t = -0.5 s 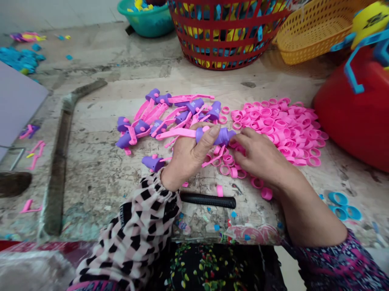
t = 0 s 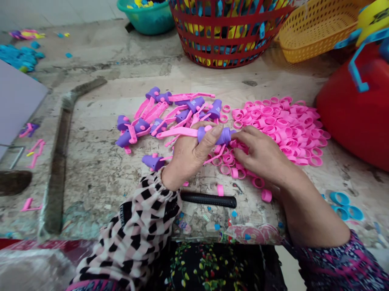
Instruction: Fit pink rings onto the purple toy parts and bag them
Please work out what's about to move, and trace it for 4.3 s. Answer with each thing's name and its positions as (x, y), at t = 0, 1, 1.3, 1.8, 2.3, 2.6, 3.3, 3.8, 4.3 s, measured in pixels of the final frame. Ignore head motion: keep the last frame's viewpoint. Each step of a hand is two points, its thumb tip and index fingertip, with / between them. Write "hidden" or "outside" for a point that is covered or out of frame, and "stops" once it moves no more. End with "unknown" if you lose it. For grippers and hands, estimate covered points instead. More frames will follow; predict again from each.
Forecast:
purple toy part with pink arms: (207, 134) (208, 135) (209, 135) (209, 136) (211, 137) (212, 137) (213, 139) stops
left hand: (220, 125)/(220, 130) (223, 128)/(220, 131) (223, 128)/(221, 131) (225, 129)/(223, 133) (228, 131)/(221, 132) (228, 132)/(221, 132) (229, 135)/(222, 133) (231, 137)/(222, 133) (233, 140)/(222, 132)
right hand: (235, 147)/(227, 140) (232, 144)/(230, 140) (230, 147)/(231, 145) (227, 150)/(230, 148) (226, 154)/(224, 148) (226, 153)/(224, 148) (231, 150)/(225, 149) (232, 148)/(228, 149) (236, 143)/(229, 143)

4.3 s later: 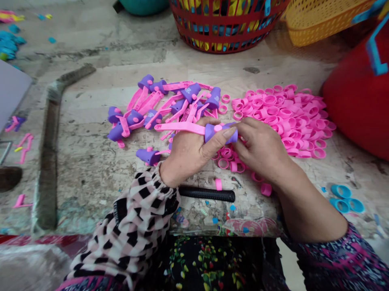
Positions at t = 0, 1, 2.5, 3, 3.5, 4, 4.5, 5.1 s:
purple toy part with pink arms: (213, 133) (215, 134) (218, 137) stops
left hand: (232, 131)/(221, 123) (235, 134)/(221, 124) (236, 138)/(224, 125) (235, 139)/(224, 125) (236, 139)/(224, 127) (237, 140)/(225, 127) stops

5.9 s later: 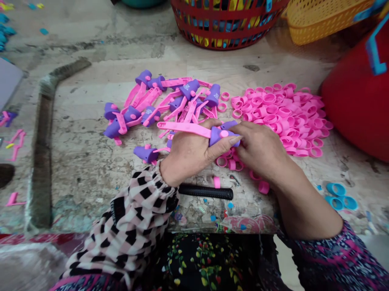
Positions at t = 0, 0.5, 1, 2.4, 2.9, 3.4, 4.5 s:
purple toy part with pink arms: (217, 136) (203, 120) (189, 109) (143, 272) hidden outside outside
pink ring: hidden hidden (220, 162) (241, 239) outside outside hidden
left hand: (236, 138)/(223, 124) (206, 104)/(218, 121) (175, 87)/(198, 128) unknown
right hand: (236, 137)/(227, 136) (244, 122)/(239, 119) (226, 159)/(223, 165) unknown

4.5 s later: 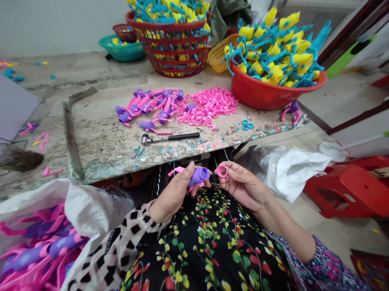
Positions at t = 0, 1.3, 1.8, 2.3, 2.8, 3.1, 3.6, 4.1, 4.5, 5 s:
pink ring: (222, 171) (217, 173) (216, 173) (215, 172) (214, 172) (214, 172) (212, 170) stops
left hand: (193, 163)/(211, 173) (208, 168)/(206, 193) (208, 167)/(203, 196) (207, 166)/(204, 193) (207, 165)/(202, 192) (206, 165)/(203, 189) (205, 164)/(202, 184) (205, 168)/(201, 182) (202, 163)/(201, 185) (201, 164)/(201, 185)
right hand: (226, 171)/(222, 166) (221, 175)/(217, 168) (219, 173)/(215, 168) (217, 172)/(214, 167) (216, 173)/(213, 167) (214, 172)/(213, 166) (212, 173)/(212, 167) (209, 175)/(208, 168) (208, 175)/(207, 166) (208, 177)/(206, 166)

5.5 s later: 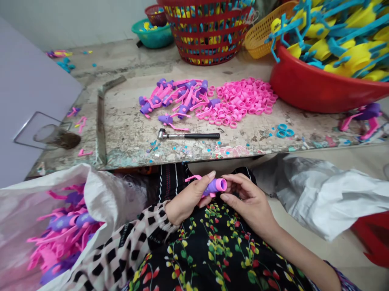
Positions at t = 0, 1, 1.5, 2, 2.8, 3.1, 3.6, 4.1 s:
purple toy part with pink arms: (210, 186) (212, 188) (212, 189) (212, 189) (219, 191) (220, 193) (223, 198) (222, 199)
pink ring: (222, 185) (223, 187) (223, 188) (224, 188) (237, 199) (240, 203) (241, 208) (238, 209)
left hand: (214, 172)/(210, 198) (215, 175)/(209, 202) (217, 174)/(212, 202) (217, 175)/(209, 202) (227, 183)/(223, 196) (232, 189)/(230, 188) (238, 198)/(224, 202) (239, 199)/(227, 188)
right hand: (222, 195)/(222, 179) (222, 193)/(219, 183) (224, 194)/(218, 182) (223, 193)/(218, 183) (236, 160)/(219, 167) (236, 161)/(215, 172) (239, 164)/(218, 175) (237, 169)/(217, 173)

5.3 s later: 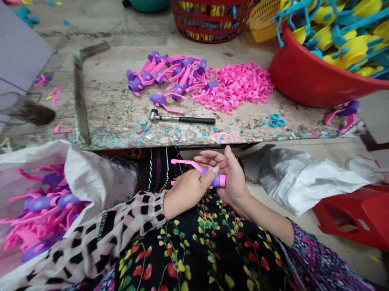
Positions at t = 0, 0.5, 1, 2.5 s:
left hand: (217, 168)/(212, 180) (217, 172)/(218, 175) (219, 170)/(220, 171) (39, 212)/(24, 206)
right hand: (230, 143)/(205, 154) (221, 152)/(205, 158) (221, 151)/(202, 156) (185, 185)/(184, 180)

